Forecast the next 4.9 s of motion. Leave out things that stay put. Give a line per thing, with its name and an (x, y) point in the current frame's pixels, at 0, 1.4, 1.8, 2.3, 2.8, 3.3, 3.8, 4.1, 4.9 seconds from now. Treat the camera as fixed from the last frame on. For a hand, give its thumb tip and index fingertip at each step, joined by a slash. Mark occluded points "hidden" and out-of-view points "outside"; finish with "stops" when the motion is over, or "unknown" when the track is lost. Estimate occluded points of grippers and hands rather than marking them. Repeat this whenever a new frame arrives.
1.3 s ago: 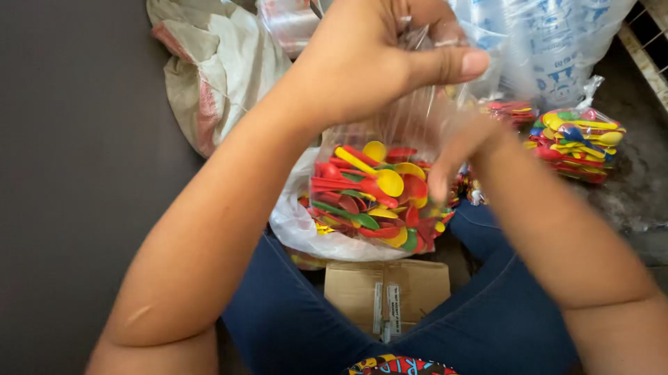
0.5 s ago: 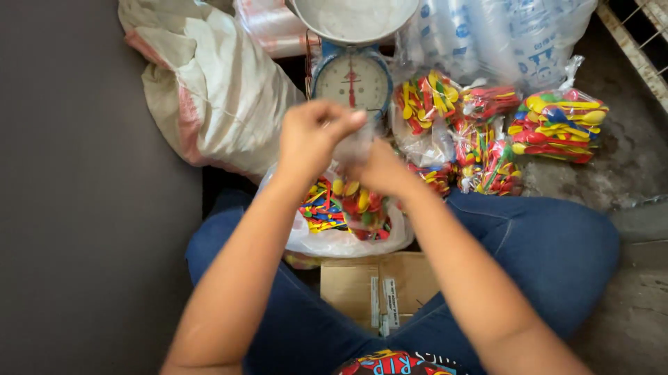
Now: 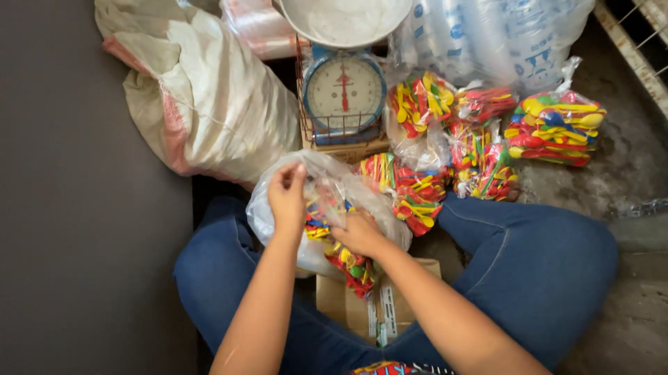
clear bag full of colorful plastic spoons: (353, 260) (286, 274) (364, 254) (349, 231) (341, 227) (335, 172) (336, 215) (333, 210) (346, 196)
left hand: (302, 169)/(300, 165) (388, 268)/(378, 257) (337, 230)/(336, 220) (339, 199)/(335, 218) (355, 209)/(346, 196) (345, 198)/(334, 185) (344, 197)/(337, 185) (347, 193)/(341, 186) (360, 215)/(350, 180)
right hand: (332, 230)/(333, 222) (365, 240)/(362, 236) (359, 220)/(353, 219) (350, 206)/(342, 198) (356, 198)/(348, 190) (349, 195)/(348, 189) (358, 181)/(349, 181) (360, 181)/(350, 177) (353, 187)/(348, 191)

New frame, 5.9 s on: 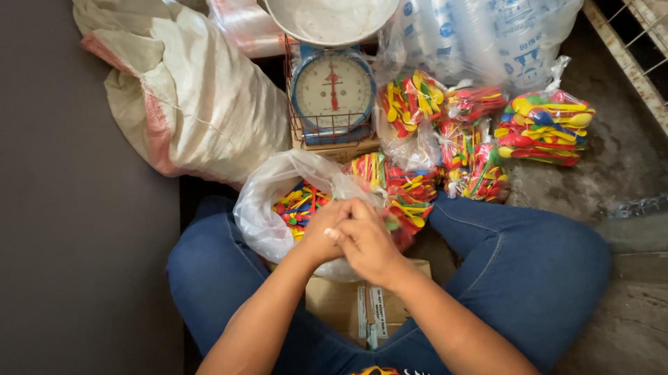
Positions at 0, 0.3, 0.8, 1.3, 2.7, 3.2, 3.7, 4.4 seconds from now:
clear bag full of colorful plastic spoons: (388, 227) (374, 232) (620, 143) (569, 186) stops
clear plastic packing bag: hidden hidden hidden hidden (389, 138) (380, 135) (383, 128) (387, 162)
left hand: (361, 235)/(361, 208) (355, 225)/(347, 185) (337, 200)/(340, 186) (313, 128)/(314, 115) (332, 172)/(332, 165) (295, 129)/(295, 134) (303, 139)/(297, 150) (360, 132)/(357, 137)
right hand: (335, 236)/(342, 239) (403, 189)/(396, 189) (667, 93)/(650, 92) (469, 73)/(485, 65) (447, 70)/(438, 76) (457, 54)/(448, 60) (466, 53)/(458, 59) (405, 132)/(418, 89)

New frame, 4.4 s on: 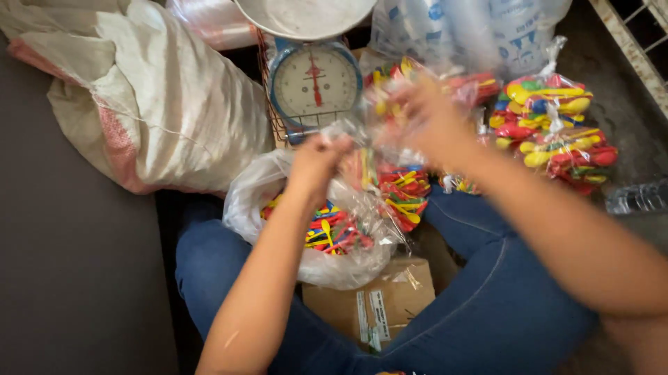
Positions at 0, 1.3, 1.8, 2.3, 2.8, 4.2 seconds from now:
clear plastic packing bag: (376, 167) (265, 142) (280, 144) (279, 146) (293, 146) (304, 174)
left hand: (343, 134)/(341, 138) (239, 177)/(234, 157) (250, 181)/(249, 167) (254, 175)/(250, 167) (265, 170)/(257, 159) (293, 180)/(282, 170)
right hand: (394, 134)/(406, 86) (340, 251)/(315, 207) (345, 242)/(331, 223) (340, 236)/(342, 225) (339, 244)/(343, 231) (333, 230)/(332, 217)

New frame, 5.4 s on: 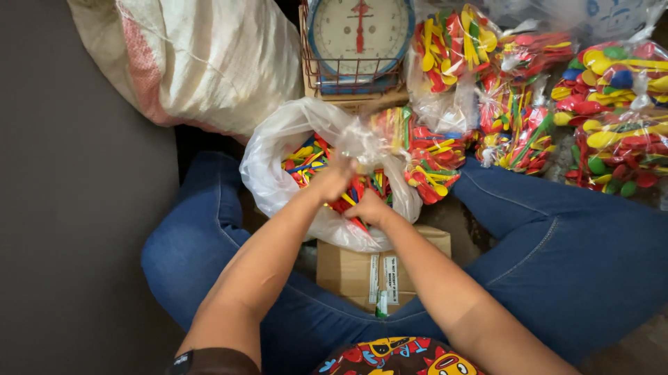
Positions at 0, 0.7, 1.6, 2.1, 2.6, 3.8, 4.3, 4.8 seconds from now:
clear plastic packing bag: (363, 141) (361, 117) (372, 135) (372, 134) (367, 134) (337, 139) (346, 133) (368, 137)
bunch of mostly red plastic spoons: (355, 203) (367, 160) (373, 197) (366, 190) (368, 184) (328, 144) (339, 152) (336, 114)
left hand: (355, 162)/(351, 156) (335, 152)/(339, 113) (351, 180)/(364, 154) (347, 187)/(361, 156) (351, 196)/(353, 159) (311, 123)/(320, 102) (327, 127)/(333, 103) (411, 202)/(433, 166)
right hand: (344, 216)/(342, 196) (365, 177)/(345, 125) (361, 180)/(351, 178) (357, 163)/(352, 169) (361, 163)/(352, 171) (366, 131)/(362, 124) (371, 116)/(364, 108) (347, 156)/(360, 105)

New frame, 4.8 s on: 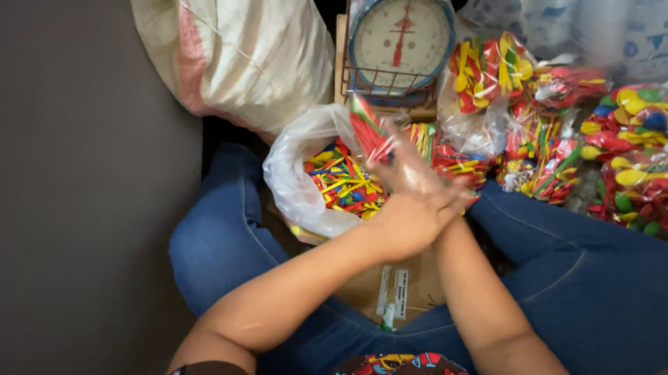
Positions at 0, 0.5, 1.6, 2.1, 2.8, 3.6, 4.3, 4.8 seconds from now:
clear plastic packing bag: (397, 156) (422, 120) (385, 99) (380, 147) (352, 152) (371, 150) stops
bunch of mostly red plastic spoons: (368, 130) (405, 115) (333, 95) hidden hidden hidden hidden hidden
left hand: (434, 223)/(460, 191) (358, 102)/(387, 81) (337, 85)/(356, 65) (372, 154)/(367, 129) (323, 142)/(324, 139) (359, 153)/(360, 127) (345, 145)/(357, 121) (357, 142)/(367, 125)
right hand: (373, 172)/(391, 125) (405, 135)/(431, 81) (377, 98)/(369, 71) (339, 169)/(330, 152) (346, 224)/(330, 190) (344, 212)/(343, 205) (359, 227)/(370, 203) (366, 220)/(373, 208)

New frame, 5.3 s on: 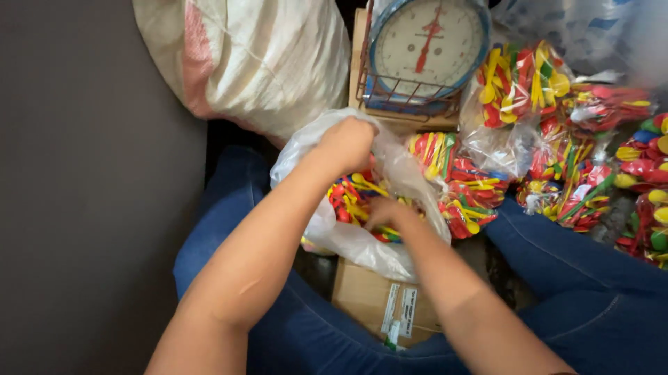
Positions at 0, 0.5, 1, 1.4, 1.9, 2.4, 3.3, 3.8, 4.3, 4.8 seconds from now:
clear plastic packing bag: (381, 161) (386, 163) (381, 158) (353, 165) (358, 173) (350, 175) (384, 164) (374, 169) (366, 173) (372, 165)
bunch of red and yellow plastic spoons: hidden (369, 212) (401, 182) (388, 189) (421, 227) (395, 188) hidden hidden hidden hidden
left hand: (367, 161)/(370, 143) (364, 165)/(376, 131) (362, 177)/(375, 138) (375, 192)/(380, 153) (388, 217)/(402, 190) (392, 191)/(388, 157) (366, 146)/(380, 115) (366, 140)/(374, 112) (365, 141)/(371, 113) (365, 147)/(371, 114)
right hand: (367, 226)/(370, 213) (372, 234)/(379, 223) (407, 210)/(399, 180) (395, 218)/(393, 191) (404, 224)/(395, 205) (382, 162)/(373, 164) (409, 142)/(411, 137) (392, 234)/(388, 216) (408, 239)/(405, 225) (402, 214)/(399, 214)

